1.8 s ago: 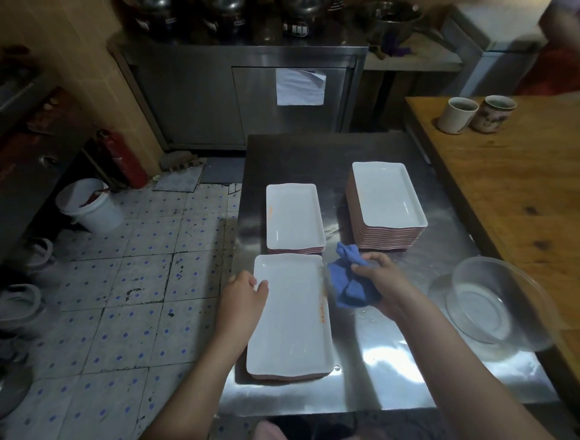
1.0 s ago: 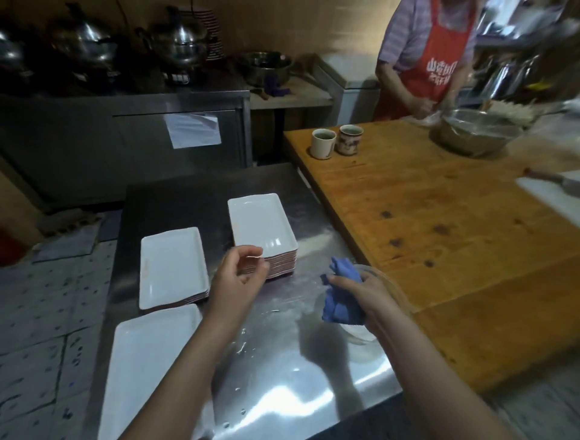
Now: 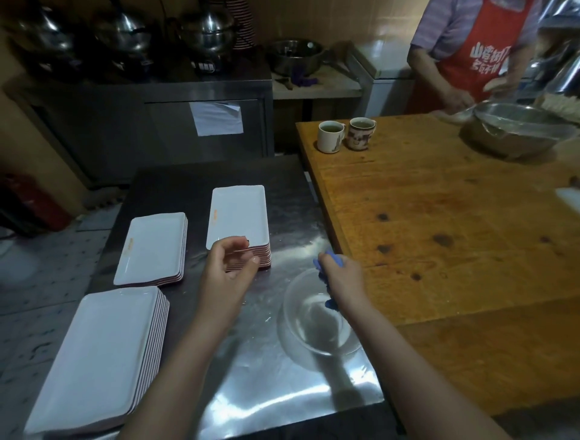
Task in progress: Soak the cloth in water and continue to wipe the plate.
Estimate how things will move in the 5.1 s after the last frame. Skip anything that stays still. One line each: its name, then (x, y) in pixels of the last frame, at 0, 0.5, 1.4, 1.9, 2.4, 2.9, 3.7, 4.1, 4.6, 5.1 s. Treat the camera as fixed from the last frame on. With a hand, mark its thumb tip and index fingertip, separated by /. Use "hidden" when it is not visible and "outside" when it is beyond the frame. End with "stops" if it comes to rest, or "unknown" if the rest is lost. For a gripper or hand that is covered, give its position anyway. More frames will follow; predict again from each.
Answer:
blue cloth: (330, 272) (322, 286) (319, 285) (321, 284) (325, 296) (322, 290) (332, 291) (300, 280) (202, 255) (161, 244)
left hand: (254, 257)/(247, 239) (249, 260)/(243, 246) (240, 263)/(235, 251) (236, 271)/(232, 258) (238, 271)/(234, 257) (234, 264)/(232, 251) (232, 270)/(230, 257) (211, 278)/(207, 265) (103, 256)/(100, 244) (114, 249)/(115, 245)
right hand: (319, 261)/(318, 268) (321, 284)/(325, 302) (322, 293)/(319, 291) (306, 279)/(324, 296) (325, 293)/(319, 307) (316, 281)/(313, 300) (322, 283)/(321, 282) (299, 265)/(286, 268) (200, 240)/(198, 253) (164, 231)/(162, 240)

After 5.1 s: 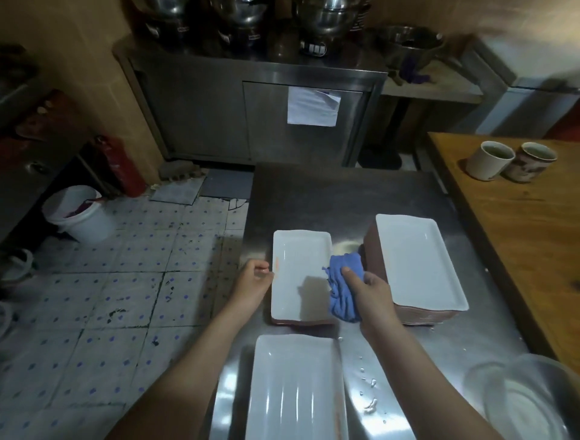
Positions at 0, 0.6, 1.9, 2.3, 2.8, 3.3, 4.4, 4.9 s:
blue cloth: (343, 287) (336, 281) (394, 281) (435, 366) (438, 353) (476, 372) (412, 346) (347, 323)
white rectangular plate: (301, 275) (302, 275) (343, 285) (421, 372) (513, 420) (466, 397) (411, 364) (340, 338)
left hand: (271, 272)/(268, 266) (279, 270)/(273, 270) (305, 260)/(318, 263) (379, 332)/(386, 329) (442, 361)/(446, 349) (399, 345)/(424, 364) (358, 320)/(375, 330) (285, 290)/(317, 313)
right hand: (344, 269)/(348, 284) (336, 266)/(338, 277) (392, 254)/(384, 265) (439, 349)/(441, 303) (463, 373)/(428, 310) (501, 403)/(471, 322) (431, 372)/(411, 304) (361, 339)/(355, 287)

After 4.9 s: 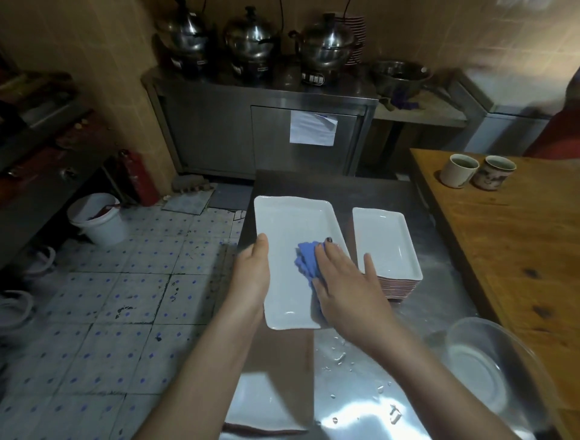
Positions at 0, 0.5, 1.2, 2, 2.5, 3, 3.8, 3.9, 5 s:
blue cloth: (308, 260) (254, 212) (258, 231) (290, 281) (295, 232) (259, 255) (285, 277) (298, 252) (341, 250)
white rectangular plate: (299, 262) (302, 262) (294, 261) (273, 252) (288, 279) (293, 273) (276, 271) (289, 283) (277, 297)
left hand: (263, 231)/(285, 247) (250, 222)/(270, 232) (244, 228)/(264, 239) (228, 221)/(247, 238) (245, 239)/(259, 262) (243, 232)/(262, 251) (233, 235)/(251, 261) (243, 239)/(256, 266) (232, 258)/(250, 278)
right hand: (316, 270)/(316, 237) (262, 223)/(259, 196) (259, 253)/(265, 222) (301, 297)/(298, 248) (301, 232)/(308, 212) (262, 263)/(269, 233) (288, 277)/(299, 254) (305, 252)/(312, 229) (341, 238)/(348, 223)

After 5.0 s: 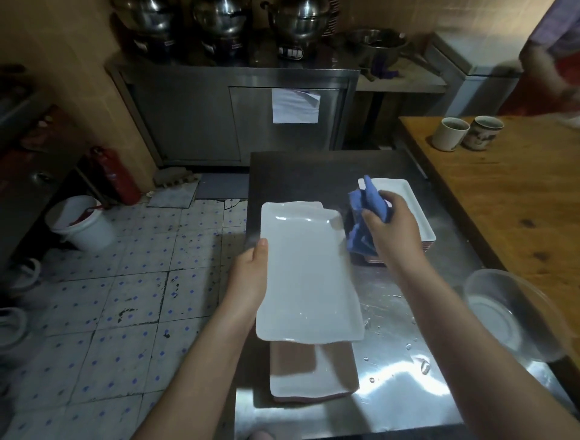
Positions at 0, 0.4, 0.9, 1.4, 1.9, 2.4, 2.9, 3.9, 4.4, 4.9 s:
blue cloth: (366, 218) (347, 260) (328, 271) (324, 264) (319, 237) (315, 237) (331, 240) (386, 234) (544, 263) outside
white rectangular plate: (306, 272) (308, 326) (311, 328) stops
white rectangular plate: (299, 205) (299, 205) (299, 205) (299, 205) (296, 217) (297, 214) (301, 211) (333, 197) (488, 231) outside
left hand: (262, 238)/(284, 255) (283, 290)/(288, 312) (280, 308)/(272, 305) (270, 271)/(264, 266) (282, 235)/(270, 250) (281, 240)/(274, 247) (279, 230)/(274, 240) (292, 208)/(293, 210) (400, 224)/(391, 226) (484, 243)/(480, 249)
right hand: (366, 206)/(370, 191) (358, 247)/(348, 238) (327, 263)/(323, 268) (323, 253)/(321, 256) (323, 222)/(321, 230) (311, 225)/(313, 227) (324, 225)/(328, 228) (382, 216)/(381, 221) (540, 241)/(527, 248) outside

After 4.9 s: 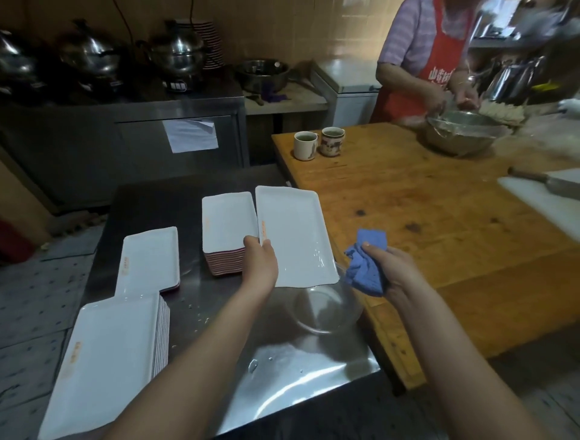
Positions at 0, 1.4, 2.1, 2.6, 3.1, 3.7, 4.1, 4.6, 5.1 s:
blue cloth: (366, 264) (321, 248) (101, 269) (17, 301) (56, 268) (80, 237) (63, 286) (91, 254) (118, 233)
white rectangular plate: (295, 237) (274, 245) (74, 258) (8, 279) outside (13, 282) outside outside (17, 276)
left hand: (263, 239)/(263, 245) (253, 242)/(263, 251) (59, 258)/(86, 259) outside/(34, 270) outside/(17, 271) (11, 269)/(27, 271) outside/(3, 265) outside/(13, 261) (17, 258)/(30, 260)
right hand: (361, 245)/(358, 252) (320, 231)/(314, 237) (86, 257)/(107, 238) (4, 293)/(27, 289) (39, 270)/(70, 240) (80, 243)/(91, 222) (53, 290)/(76, 270) (88, 258)/(102, 232) (113, 233)/(128, 216)

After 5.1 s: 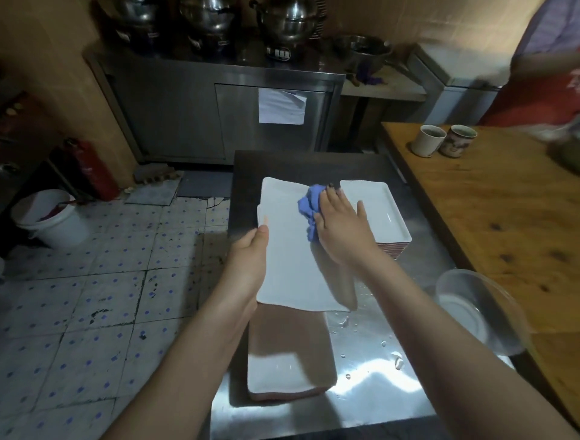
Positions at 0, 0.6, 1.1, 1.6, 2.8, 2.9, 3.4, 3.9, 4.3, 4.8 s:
blue cloth: (313, 209) (276, 245) (277, 243) (279, 246) (267, 247) (262, 249) (316, 216) (307, 225) (319, 224) (326, 273)
white rectangular plate: (303, 246) (288, 223) (285, 228) (310, 241) (297, 236) (291, 232) (302, 248) (289, 242) (293, 278) (287, 324)
left hand: (261, 221)/(278, 227) (249, 207)/(267, 214) (244, 212)/(263, 221) (262, 219)/(283, 231) (250, 222)/(273, 232) (247, 222)/(269, 231) (260, 230)/(272, 231) (248, 223)/(263, 225) (248, 259)/(266, 264) (247, 307)/(263, 308)
right hand: (317, 209)/(319, 193) (280, 253)/(283, 220) (288, 249)/(287, 219) (281, 256)/(284, 222) (266, 266)/(268, 233) (262, 262)/(264, 228) (323, 221)/(325, 203) (314, 227)/(313, 219) (329, 221)/(321, 228) (333, 260)/(330, 251)

